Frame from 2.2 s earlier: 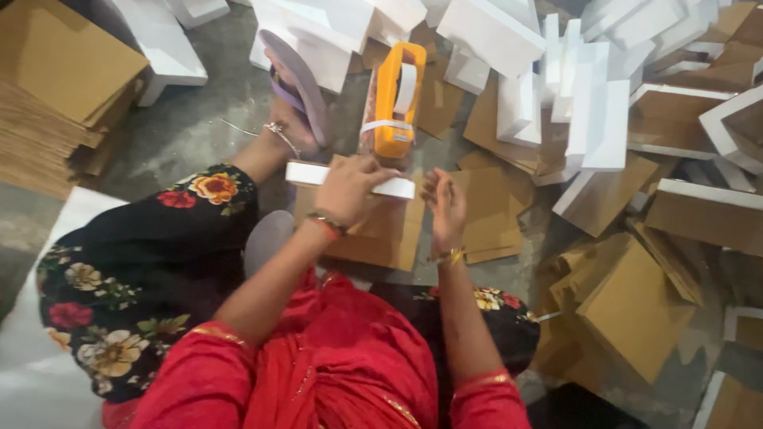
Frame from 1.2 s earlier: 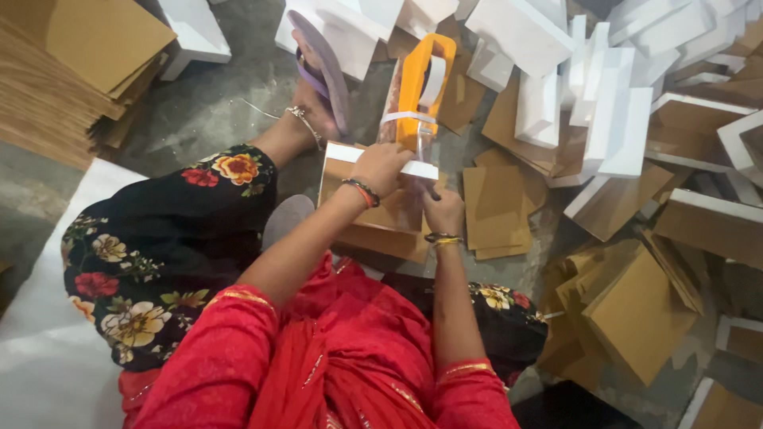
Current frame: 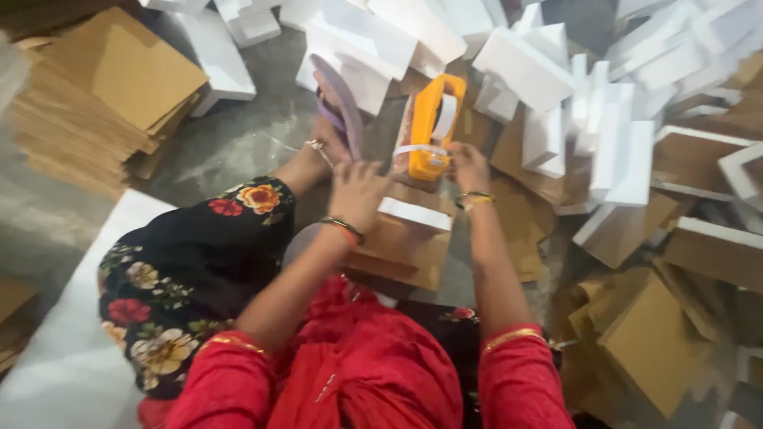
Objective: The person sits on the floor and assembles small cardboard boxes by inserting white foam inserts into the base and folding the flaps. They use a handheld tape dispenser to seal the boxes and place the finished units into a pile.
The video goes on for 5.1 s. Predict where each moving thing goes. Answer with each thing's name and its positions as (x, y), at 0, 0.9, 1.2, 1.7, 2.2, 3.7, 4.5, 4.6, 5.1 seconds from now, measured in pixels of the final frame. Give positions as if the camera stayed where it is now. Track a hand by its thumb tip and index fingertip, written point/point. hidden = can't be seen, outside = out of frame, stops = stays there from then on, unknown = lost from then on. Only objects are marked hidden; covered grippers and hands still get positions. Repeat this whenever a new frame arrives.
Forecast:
cardboard-lined foam corner piece: (399, 219) (446, 225) (444, 230) (443, 229) (439, 229) hidden hidden hidden hidden
white L-shaped foam insert: (632, 163) (632, 163) (632, 163) (632, 163) (632, 163) (637, 165) (463, 215) (459, 218) (452, 237)
left hand: (383, 201)/(390, 174) (403, 221)/(407, 200) (398, 226)/(410, 203) (400, 227)/(403, 205) (397, 226)/(396, 201) (399, 212)/(386, 211) (380, 196)/(391, 182) (381, 188)/(395, 183) (395, 211)/(400, 193)
right hand: (449, 151)/(448, 155) (407, 237)/(403, 238) (403, 235)/(404, 240) (431, 180)/(430, 186) (410, 197)/(413, 193) (555, 195)/(591, 173) (512, 215)/(513, 204) (512, 218)/(511, 209) (522, 208)/(521, 199)

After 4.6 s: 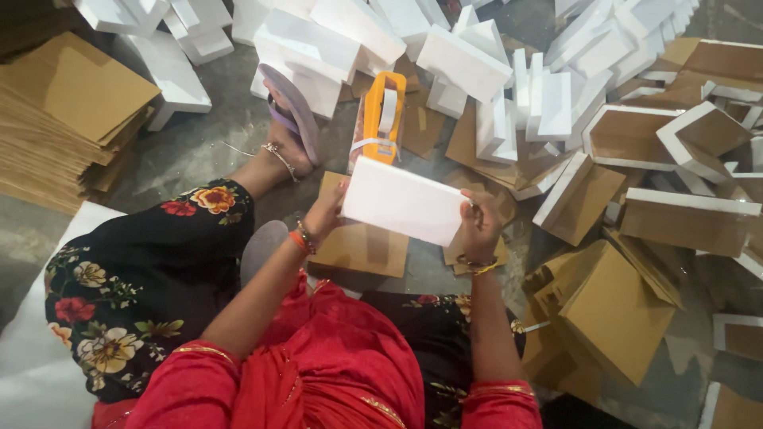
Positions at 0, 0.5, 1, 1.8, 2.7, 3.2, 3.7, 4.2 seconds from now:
white L-shaped foam insert: (405, 200) (403, 222) (406, 228) (349, 232) (345, 236) (359, 238) (360, 229) (349, 226)
small brown cardboard sheet: (459, 215) (459, 215) (459, 215) (459, 215) (459, 215) (459, 215) (460, 210) (417, 208)
left hand: (342, 184)/(359, 181) (357, 206)/(362, 188) (349, 205)/(352, 180) (335, 177)/(338, 176) (348, 177)/(336, 169) (332, 230)/(350, 211) (335, 220)/(350, 202) (335, 220)/(350, 201)
right hand: (465, 202)/(464, 194) (479, 195)/(480, 188) (431, 226)/(446, 203) (377, 232)/(382, 214) (371, 235)/(366, 197) (388, 219)/(384, 200) (455, 227)/(487, 211) (420, 212)/(439, 175)

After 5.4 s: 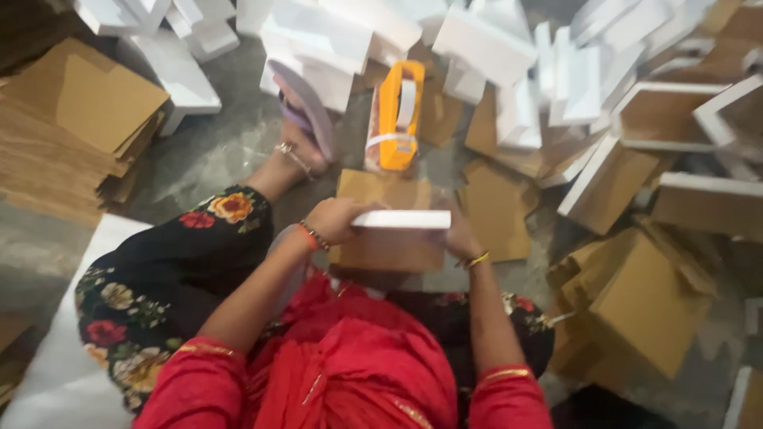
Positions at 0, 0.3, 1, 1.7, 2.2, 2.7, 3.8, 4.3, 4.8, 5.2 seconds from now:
white L-shaped foam insert: (396, 220) (398, 206) (377, 212) (376, 212) (375, 210) (366, 198) (367, 190) (356, 189) (357, 193) (365, 189)
small brown cardboard sheet: (387, 248) (386, 237) (370, 241) (369, 241) (370, 239) (367, 229) (372, 225) (357, 221) (360, 222) (367, 219)
left hand: (358, 228)/(382, 205) (357, 222)/(353, 167) (345, 227)/(348, 209) (342, 233)/(348, 211) (343, 227)/(345, 211) (368, 218)/(380, 173) (391, 208)/(392, 186) (377, 205)/(388, 186) (374, 203)/(385, 186) (358, 198)/(367, 165)
right hand: (421, 231)/(430, 203) (419, 221)/(422, 213) (400, 231)/(401, 215) (395, 232)/(399, 217) (396, 231)/(400, 217) (409, 200)/(396, 202) (407, 212)/(418, 195) (392, 179)/(395, 181) (410, 181)/(407, 178) (395, 207)/(400, 194)

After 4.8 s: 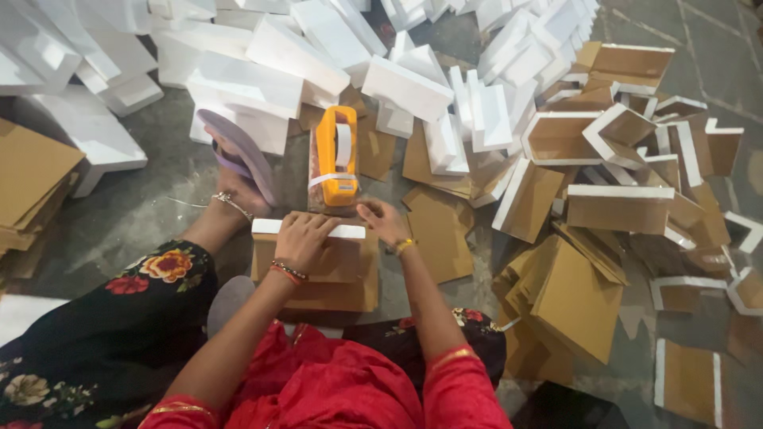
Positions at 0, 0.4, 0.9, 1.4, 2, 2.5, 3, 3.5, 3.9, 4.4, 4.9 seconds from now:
white L-shaped foam insert: (309, 230) (317, 224) (347, 235) (368, 227) (373, 226) (377, 233) (386, 240) (368, 209) (303, 213) (295, 206) (297, 223)
small brown cardboard sheet: (316, 260) (318, 254) (347, 264) (363, 253) (362, 257) (369, 257) (374, 272) (366, 228) (314, 252) (307, 241) (304, 256)
left hand: (328, 237)/(336, 218) (311, 235)/(315, 201) (322, 244)/(319, 227) (330, 239)/(333, 217) (325, 242)/(329, 228) (323, 241)/(334, 225) (334, 238)/(345, 225) (339, 232)/(326, 203) (344, 222)/(345, 198) (325, 215)/(325, 195) (323, 227)/(325, 214)
right hand: (360, 209)/(357, 206) (350, 236)/(352, 223) (359, 172)/(358, 171) (342, 252)/(340, 252) (356, 226)/(356, 232) (349, 224)/(351, 220) (362, 271)/(365, 224) (380, 239)/(398, 220) (369, 172)/(362, 171) (347, 218)/(351, 228) (347, 210)/(343, 203)

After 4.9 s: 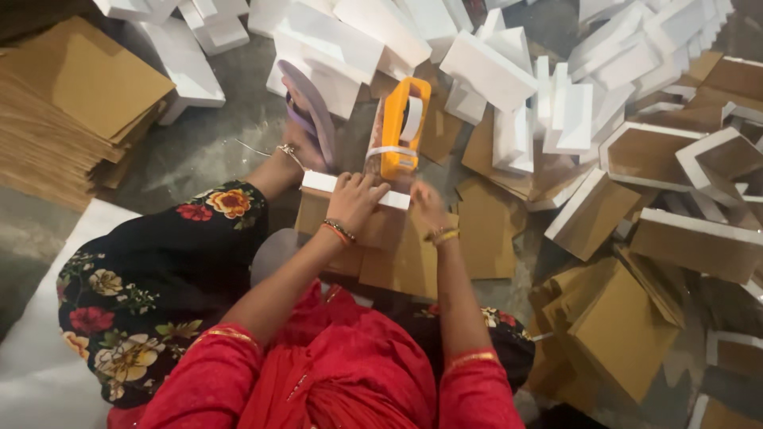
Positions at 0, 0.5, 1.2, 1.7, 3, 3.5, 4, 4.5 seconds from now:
white L-shaped foam insert: (355, 191) (357, 198) (395, 205) (436, 208) (446, 246) (449, 275) (626, 266) outside
large brown cardboard sheet: hidden hidden hidden hidden (451, 235) (465, 260) hidden hidden
small brown cardboard sheet: (355, 224) (361, 231) (384, 237) (436, 237) hidden (429, 293) (615, 278) outside
left hand: (379, 201)/(384, 187) (375, 207)/(390, 194) (376, 211)/(383, 186) (389, 214)/(397, 190) (410, 241)/(424, 233) (408, 247)/(419, 226) (408, 218)/(408, 181) (397, 227)/(395, 188)
right hand: (405, 189)/(401, 181) (407, 213)/(398, 198) (422, 156)/(420, 163) (398, 227)/(396, 228) (434, 249)/(450, 215) (489, 323)/(504, 284) (606, 236)/(606, 222) (494, 154)/(512, 131)

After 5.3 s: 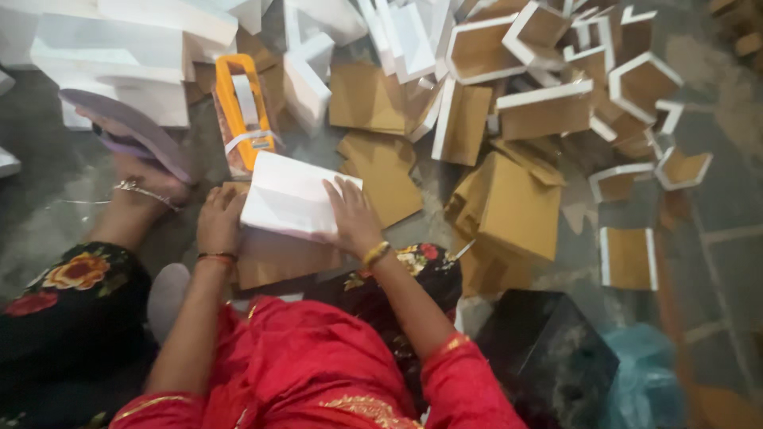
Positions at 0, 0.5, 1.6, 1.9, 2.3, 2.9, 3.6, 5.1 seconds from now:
white L-shaped foam insert: (298, 198) (303, 244) (282, 243) (283, 242) (281, 237) (273, 229) (274, 229) (250, 211)
small brown cardboard sheet: (391, 191) (391, 191) (383, 188) (383, 171) (385, 161) (271, 267) (271, 264) (264, 247)
large brown cardboard sheet: (286, 256) (286, 256) (286, 256) (286, 256) (286, 256) (286, 256) (286, 256) (251, 200)
left hand: (240, 207)/(249, 192) (237, 229)/(230, 199) (251, 248)/(257, 222) (252, 244)/(259, 221) (252, 239)/(258, 218) (254, 229)/(256, 227) (249, 251)/(269, 217) (250, 219)/(258, 199)
right hand: (319, 226)/(332, 180) (331, 230)/(330, 211) (392, 193)/(408, 180) (395, 182)/(419, 167) (416, 161)/(419, 151) (308, 250)/(287, 228) (295, 227)/(286, 215) (304, 211)/(315, 186)

